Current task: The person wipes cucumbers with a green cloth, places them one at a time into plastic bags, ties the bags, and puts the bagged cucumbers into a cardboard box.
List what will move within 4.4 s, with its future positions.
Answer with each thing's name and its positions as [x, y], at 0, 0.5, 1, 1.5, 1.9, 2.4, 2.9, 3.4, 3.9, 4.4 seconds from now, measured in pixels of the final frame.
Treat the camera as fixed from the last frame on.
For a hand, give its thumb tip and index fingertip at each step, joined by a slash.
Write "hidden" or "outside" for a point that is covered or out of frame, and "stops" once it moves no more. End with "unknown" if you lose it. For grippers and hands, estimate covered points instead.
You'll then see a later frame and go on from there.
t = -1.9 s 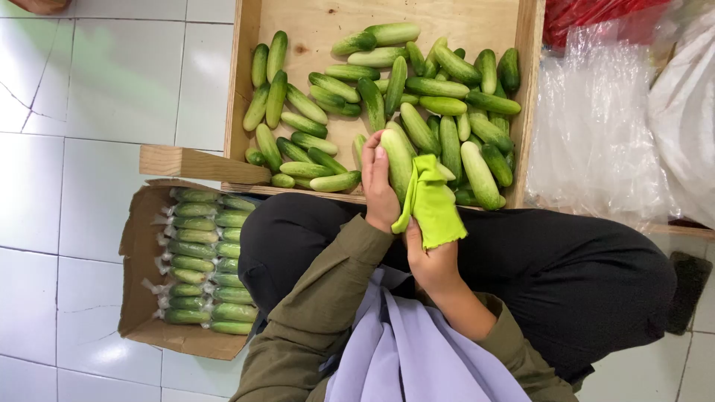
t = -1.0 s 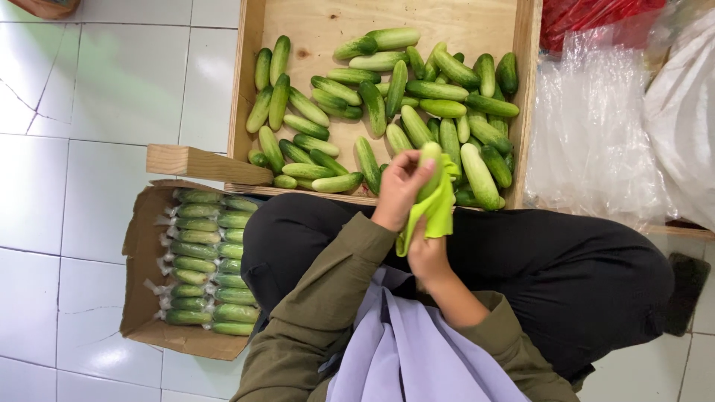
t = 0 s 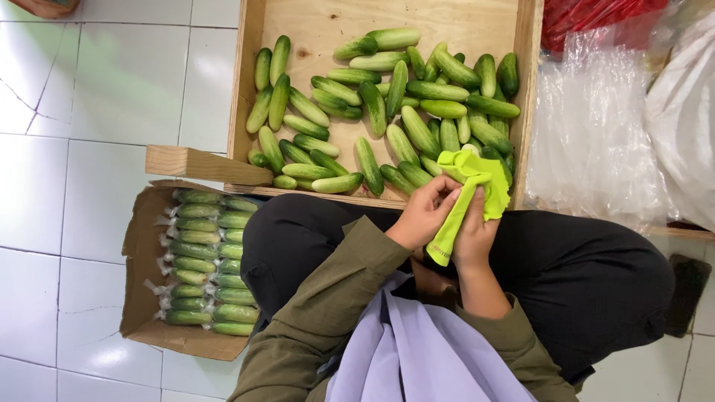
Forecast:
green cloth: [474, 192] [427, 203] [465, 189] [424, 199] [448, 208] [472, 213] [439, 208] [448, 209] [456, 203] [446, 202]
pale green cucumber: [411, 177] [396, 177] [392, 173] [387, 169] [444, 175] [472, 193] [422, 163] [442, 175] [442, 180] [424, 171]
left hand: [460, 191]/[466, 189] [384, 147]/[386, 145] [435, 186]/[449, 186] [373, 144]/[398, 137] [442, 177]/[450, 164] [470, 205]/[467, 178] [416, 156]/[415, 151] [440, 163]/[440, 148] [449, 181]/[438, 168] [434, 162]/[417, 153]
right hand: [476, 191]/[485, 175] [408, 220]/[415, 196] [441, 208]/[445, 187] [409, 215]/[411, 194] [438, 208]/[435, 191] [495, 205]/[488, 191] [438, 201]/[437, 186] [454, 199]/[451, 184] [454, 198]/[453, 185] [432, 203]/[432, 189]

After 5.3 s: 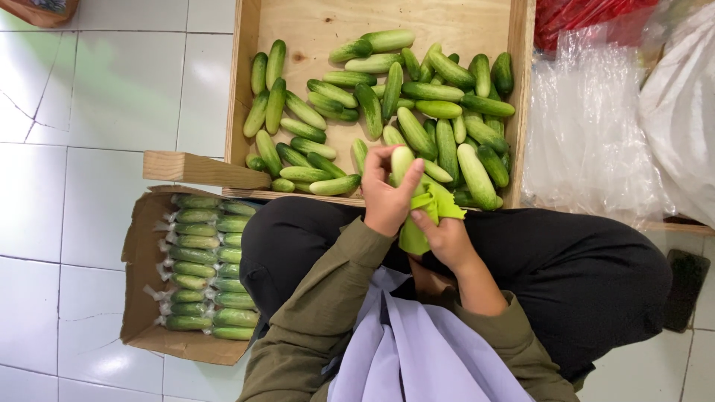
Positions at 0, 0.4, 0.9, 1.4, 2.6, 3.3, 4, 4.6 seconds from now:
green cloth: [430, 210] [437, 219] [446, 210] [430, 207] [445, 210] stops
pale green cucumber: [404, 170] [437, 188] [442, 184] [394, 168] hidden hidden [480, 238] [559, 211]
clear plastic bag: hidden hidden hidden hidden hidden [559, 144] [559, 117] [510, 207]
left hand: [423, 164]/[403, 150] [426, 172]/[455, 185] [442, 175]/[455, 170] [374, 140]/[387, 132] [560, 164]/[556, 157] [564, 163]/[562, 156] [560, 150]/[560, 117] [478, 252]/[498, 208]
right hand: [415, 209]/[419, 185] [438, 207]/[433, 192] [462, 189]/[432, 199] [426, 198]/[425, 213] [473, 238]/[465, 228] [479, 243]/[471, 229] [471, 238]/[467, 223] [514, 221]/[527, 206]

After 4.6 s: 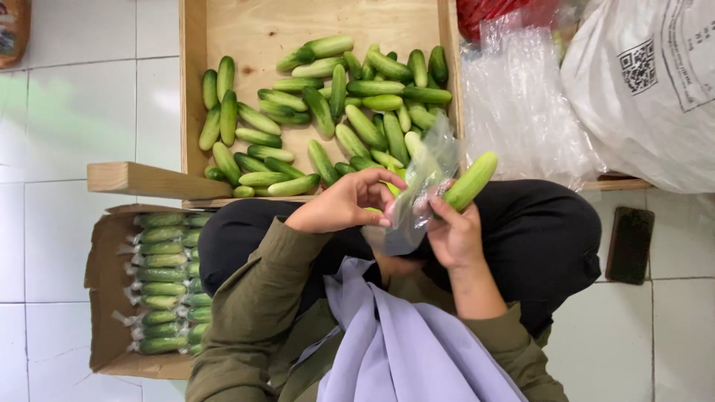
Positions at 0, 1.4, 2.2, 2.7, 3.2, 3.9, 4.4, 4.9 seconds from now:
pale green cucumber: [469, 183] [393, 148] [356, 171] [331, 173] [310, 184] [294, 165] [344, 174] [359, 177]
clear plastic bag: [422, 184] [326, 156] [359, 167] [335, 194] [316, 187] [265, 114] [374, 130] [386, 147]
left hand: [393, 226]/[406, 184] [327, 176]/[319, 169] [348, 184]/[347, 161] [350, 194]/[343, 176] [330, 191]/[336, 173] [298, 139]/[311, 139] [365, 181]/[361, 174] [378, 182]/[378, 182]
right hand: [433, 198]/[444, 183] [403, 180]/[438, 142] [351, 180]/[389, 146] [339, 175]/[352, 164] [303, 176]/[315, 179] [357, 169]/[358, 174] [364, 180]/[369, 149] [487, 113]/[475, 98]

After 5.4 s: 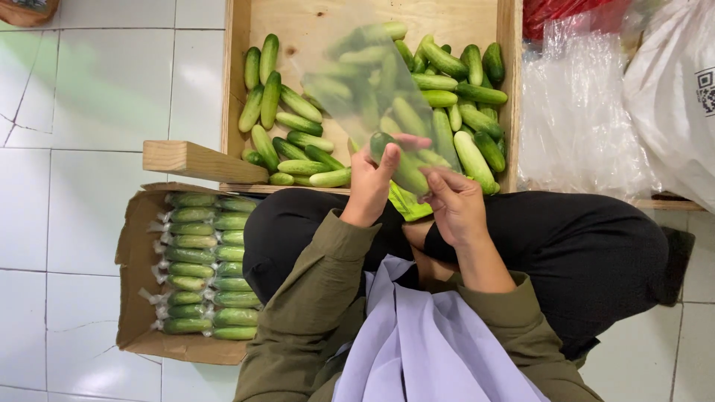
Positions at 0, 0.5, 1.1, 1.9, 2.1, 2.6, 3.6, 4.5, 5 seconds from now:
pale green cucumber: [398, 163] [394, 178] [390, 177] [386, 198] [391, 225] [394, 237] [436, 213] [443, 177] [432, 165]
clear plastic bag: [374, 112] [370, 117] [352, 115] [360, 133] [419, 167] [430, 204] [469, 214] [437, 169] [426, 158]
left hand: [395, 138]/[412, 134] [398, 139]/[409, 136] [376, 135]/[383, 140] [375, 130]/[387, 148] [425, 164]/[418, 192] [449, 178]/[431, 213] [468, 227]/[468, 217] [435, 157]/[429, 150] [428, 152]/[419, 154]
right hand: [432, 175]/[427, 169] [438, 177]/[427, 158] [374, 210]/[382, 180] [406, 193]/[395, 186] [443, 190]/[413, 156] [505, 141]/[498, 150] [506, 223]/[490, 216] [415, 161]/[409, 162] [413, 176]/[414, 179]

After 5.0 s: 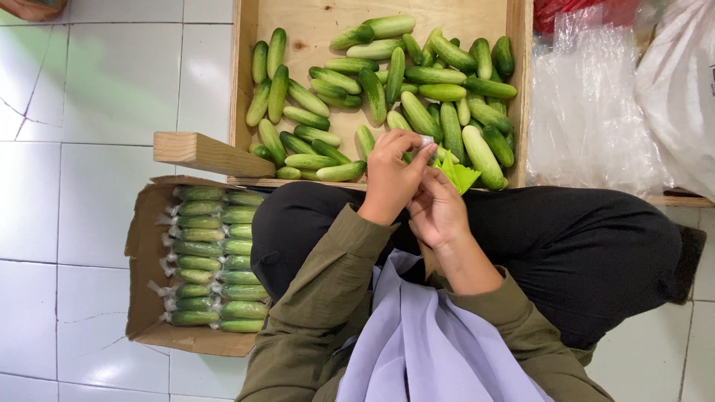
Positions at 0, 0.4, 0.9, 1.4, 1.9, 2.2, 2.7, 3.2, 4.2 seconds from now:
pale green cucumber: [439, 159] [446, 154] [451, 169] [453, 176] [450, 192] [435, 195] [441, 182] [447, 163] [442, 189]
clear plastic bag: [433, 151] [439, 148] [447, 160] [450, 167] [447, 181] [436, 184] [443, 173] [443, 157] [448, 179]
left hand: [435, 145]/[426, 146] [434, 147]/[424, 149] [453, 162]/[443, 159] [455, 170]/[451, 166] [445, 171]/[446, 162] [435, 154]/[435, 147] [442, 158]/[445, 151] [432, 150]/[437, 142] [446, 165]/[456, 153]
right hand: [419, 169]/[421, 172] [431, 160]/[430, 159] [457, 155]/[455, 157] [457, 160]/[451, 141] [450, 165]/[451, 146] [439, 167]/[447, 151] [448, 157]/[450, 150] [454, 157]/[456, 154] [463, 155]/[459, 159]

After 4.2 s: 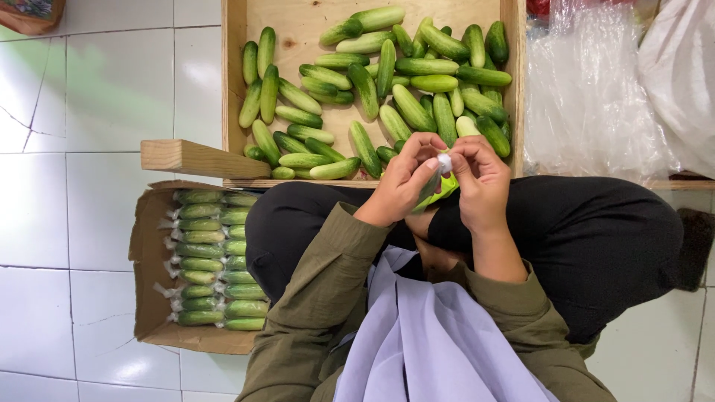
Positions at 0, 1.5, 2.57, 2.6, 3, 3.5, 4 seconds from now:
green cloth: [438, 190] [438, 190] [438, 190] [438, 190] [438, 190] [438, 190] [427, 176]
pale green cucumber: [431, 184] [394, 174] [233, 331] stops
clear plastic bag: [437, 174] [386, 161] [228, 333] stops
left hand: [435, 160]/[445, 147] [382, 133]/[373, 125] [208, 357]/[209, 354] [209, 356]/[210, 353] [212, 353]/[213, 351] [203, 338]/[199, 338] [365, 184]/[369, 185]
right hand: [452, 149]/[449, 153] [404, 195]/[403, 170] [245, 340]/[251, 319] [248, 341]/[253, 319] [254, 337]/[242, 319] [220, 318]/[195, 305] [426, 202]/[430, 166]

